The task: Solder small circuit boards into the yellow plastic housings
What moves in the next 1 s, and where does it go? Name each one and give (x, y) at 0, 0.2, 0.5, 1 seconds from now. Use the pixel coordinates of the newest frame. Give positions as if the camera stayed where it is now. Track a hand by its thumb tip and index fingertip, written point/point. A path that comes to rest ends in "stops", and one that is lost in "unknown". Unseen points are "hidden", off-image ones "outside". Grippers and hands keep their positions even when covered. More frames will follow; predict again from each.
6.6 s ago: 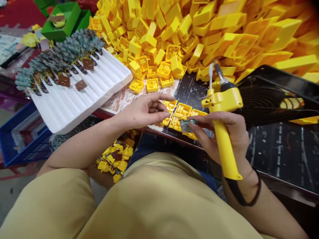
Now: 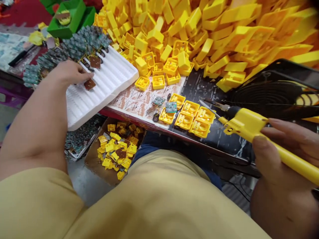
yellow soldering gun: (254, 129) (269, 130) (244, 118) (248, 108)
small wired circuit board: (90, 84) (103, 89) (124, 95) (198, 119)
right hand: (240, 135)/(273, 121) (264, 142)/(299, 122) (215, 127)/(217, 118) (191, 129)/(229, 112)

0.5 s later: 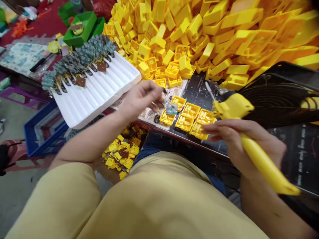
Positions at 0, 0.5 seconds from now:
yellow soldering gun: (239, 119) (239, 109)
small wired circuit board: (126, 97) (193, 120)
left hand: (170, 86)/(156, 94) (172, 111)/(173, 119)
right hand: (212, 128)/(213, 119) (187, 129)/(220, 113)

